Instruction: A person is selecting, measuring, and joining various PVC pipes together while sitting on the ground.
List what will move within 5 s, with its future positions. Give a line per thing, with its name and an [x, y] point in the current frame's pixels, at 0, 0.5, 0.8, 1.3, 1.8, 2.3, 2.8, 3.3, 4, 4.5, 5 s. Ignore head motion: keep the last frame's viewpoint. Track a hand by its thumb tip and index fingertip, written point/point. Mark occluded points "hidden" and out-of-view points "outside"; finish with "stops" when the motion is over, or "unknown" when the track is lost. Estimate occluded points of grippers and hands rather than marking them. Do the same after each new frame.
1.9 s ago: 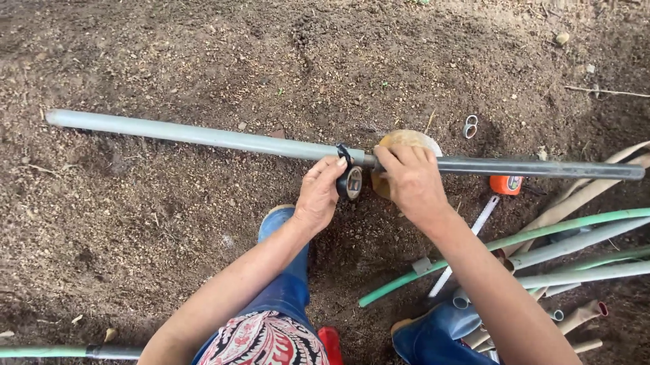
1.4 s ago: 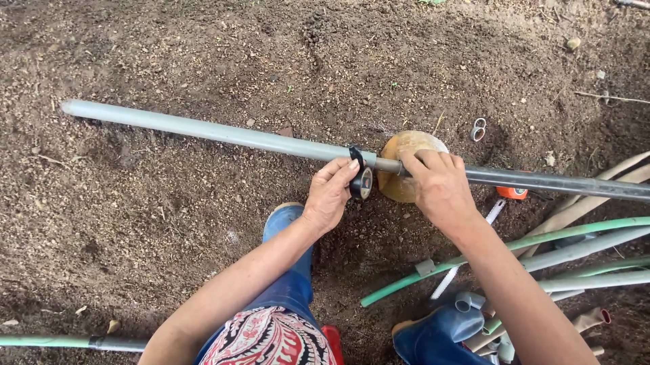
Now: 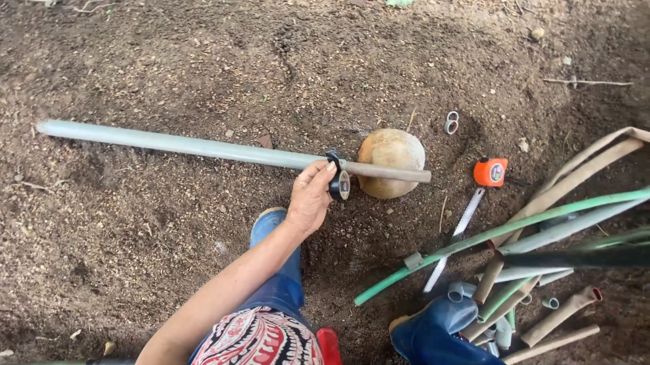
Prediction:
light blue-gray PVC pipe with brown insert: [208, 148] [220, 149] [222, 151] [223, 150] [220, 150] [221, 151] [220, 149] [212, 150] stops
dark gray PVC pipe: hidden [613, 218] [608, 223] [578, 213] [563, 204] [558, 201] [559, 204] [536, 191] [559, 191] [557, 201] [557, 197]

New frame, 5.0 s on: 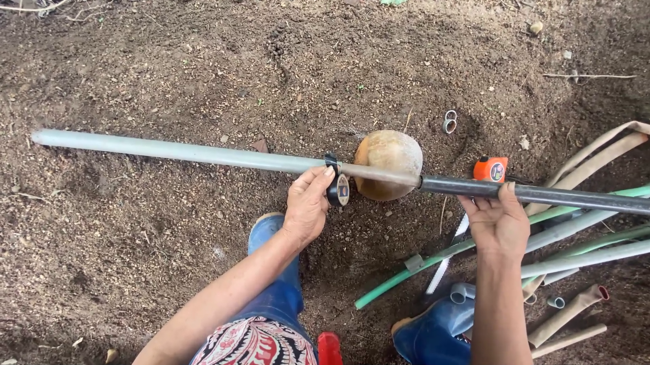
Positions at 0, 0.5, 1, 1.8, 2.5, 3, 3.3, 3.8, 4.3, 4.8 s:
light blue-gray PVC pipe with brown insert: [203, 154] [205, 153] [204, 153] [205, 154] [193, 156] [192, 155] [188, 170] [196, 185] [187, 188] [211, 179]
dark gray PVC pipe: [559, 197] [553, 197] [533, 185] [498, 192] [521, 199] [540, 190] [518, 192] [426, 259] [417, 249] [411, 245]
black electrical tape roll: [338, 190] [341, 190] [340, 189] [312, 202] [304, 196] [303, 195] [314, 223] [300, 225] [307, 232] [254, 234]
left hand: [331, 169]/[332, 171] [334, 171]/[335, 171] [335, 171]/[336, 171] [317, 185]/[316, 185] [297, 178]/[300, 171] [300, 177]/[306, 176] [325, 214]/[327, 211] [308, 207]/[311, 199] [317, 234]/[321, 215] [254, 220]/[254, 221]
right hand: [515, 184]/[505, 184] [509, 183]/[503, 183] [485, 175]/[483, 175] [451, 206]/[466, 180] [445, 198]/[431, 169] [469, 185]/[458, 161] [452, 189]/[444, 164] [378, 227]/[380, 197] [363, 221]/[373, 205] [369, 218]/[378, 206]

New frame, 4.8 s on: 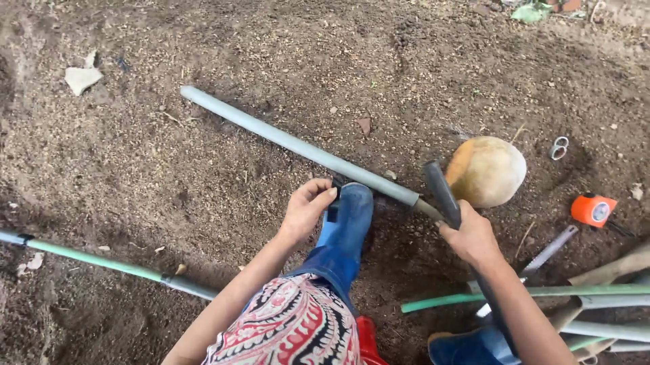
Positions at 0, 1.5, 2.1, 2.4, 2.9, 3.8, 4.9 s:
light blue-gray PVC pipe with brown insert: [303, 148] [571, 239] [217, 183] [221, 171] [216, 190] [569, 227] [555, 238]
dark gray PVC pipe: [477, 266] [619, 243] [582, 206] [573, 164] [598, 198] outside outside
black electrical tape roll: [333, 206] [528, 238] [512, 222] [513, 213] [518, 216] [518, 234] [510, 244]
left hand: [337, 193]/[336, 194] [527, 247]/[523, 245] [510, 238]/[504, 229] [516, 233]/[505, 213] [518, 230]/[517, 218] [514, 243]/[508, 241] [508, 250]/[501, 250]
right hand: [440, 227]/[451, 219] [619, 287]/[626, 253] [544, 244]/[542, 212] [541, 204]/[544, 186] [559, 219]/[555, 205] outside outside

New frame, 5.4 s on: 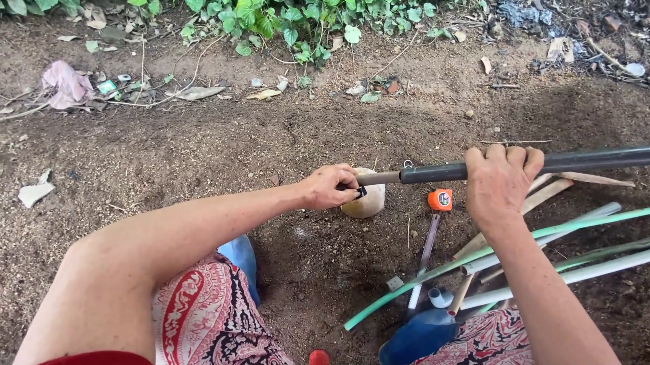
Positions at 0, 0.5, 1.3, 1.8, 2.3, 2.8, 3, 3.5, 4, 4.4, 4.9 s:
light blue-gray PVC pipe with brown insert: [374, 178] [364, 186] [264, 211] [224, 190] [251, 186] [253, 193] [255, 195] [249, 208] [261, 214] [257, 205] [253, 219]
dark gray PVC pipe: [550, 162] [521, 164] [498, 266] [489, 251] [494, 271] [478, 263] [474, 262] [481, 267] [476, 271] [463, 278] [468, 304]
black electrical tape roll: [355, 191] [355, 197] [314, 220] [299, 226] [300, 223] [297, 231] [297, 235] [297, 244] [309, 248] [326, 248] [330, 287]
left hand: [354, 195]/[354, 199] [353, 203]/[351, 200] [320, 228]/[320, 228] [297, 220]/[300, 222] [298, 215]/[300, 214] [301, 216]/[302, 214] [302, 217]/[302, 217] [304, 232]/[300, 228] [310, 236]/[307, 234] [323, 244]/[320, 248] [331, 270]/[333, 271]
right hand: [475, 160]/[478, 164] [447, 167]/[446, 168] [364, 227]/[356, 212] [371, 228]/[361, 210] [363, 233]/[357, 212] [357, 238]/[354, 220] [352, 241]/[345, 219] [350, 249]/[346, 228] [350, 251]/[352, 241] [350, 252]/[350, 234] [350, 267]/[347, 249]

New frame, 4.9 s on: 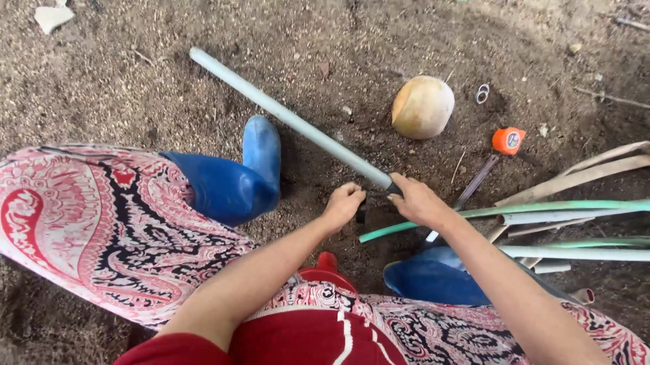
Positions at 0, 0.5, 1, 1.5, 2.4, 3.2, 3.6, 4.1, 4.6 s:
dark gray PVC pipe: [513, 266] [515, 267] [516, 265] [515, 267] [509, 257] [499, 254] [501, 248] stops
black electrical tape roll: [361, 210] [369, 208] [378, 206] [381, 205] [374, 208] [379, 216] [389, 205] [394, 180] [406, 169]
left hand: [367, 194]/[367, 195] [377, 194]/[376, 194] [380, 194]/[382, 188] [379, 194]/[380, 184] [382, 196]/[384, 197] [386, 200]/[382, 202] [403, 215]/[396, 197] [406, 197]/[397, 183] [413, 190]/[402, 170]
right hand: [390, 196]/[390, 177] [391, 196]/[387, 180] [389, 199]/[403, 168] [390, 201]/[396, 177] [391, 200]/[391, 180] [393, 202]/[391, 184] [395, 198]/[391, 183] [396, 198]/[391, 184] [392, 198]/[396, 189]

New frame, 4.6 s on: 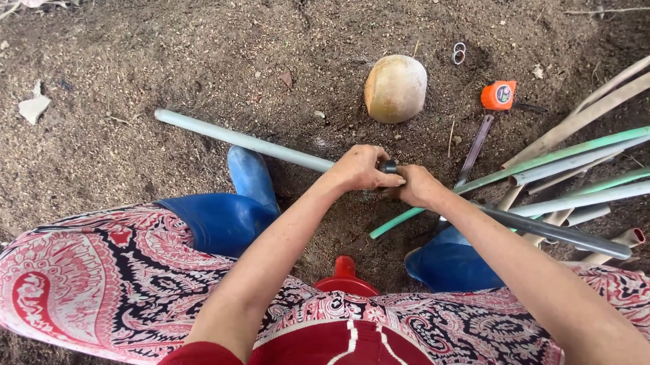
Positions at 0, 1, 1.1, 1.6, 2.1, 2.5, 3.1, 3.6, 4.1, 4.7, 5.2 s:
black electrical tape roll: [388, 166] [390, 152] [390, 152] [380, 174] [370, 196] [367, 197] [369, 208] [386, 160] [387, 152] [374, 173] [363, 193]
left hand: [399, 185]/[386, 167] [402, 158]/[391, 151] [402, 157]/[391, 153] [395, 147]/[387, 142] [373, 198]/[357, 187] [379, 201]/[372, 193] [373, 216]/[367, 213] [386, 169]/[381, 169] [400, 143]/[391, 147] [388, 135]/[372, 139] [374, 198]/[361, 189]
right hand: [386, 196]/[389, 185] [386, 200]/[387, 179] [386, 200]/[388, 177] [383, 197]/[380, 175] [380, 191]/[377, 169] [379, 192]/[375, 171] [381, 197]/[376, 177] [384, 197]/[384, 184] [384, 192]/[385, 172] [381, 190]/[377, 166] [374, 192]/[370, 170]

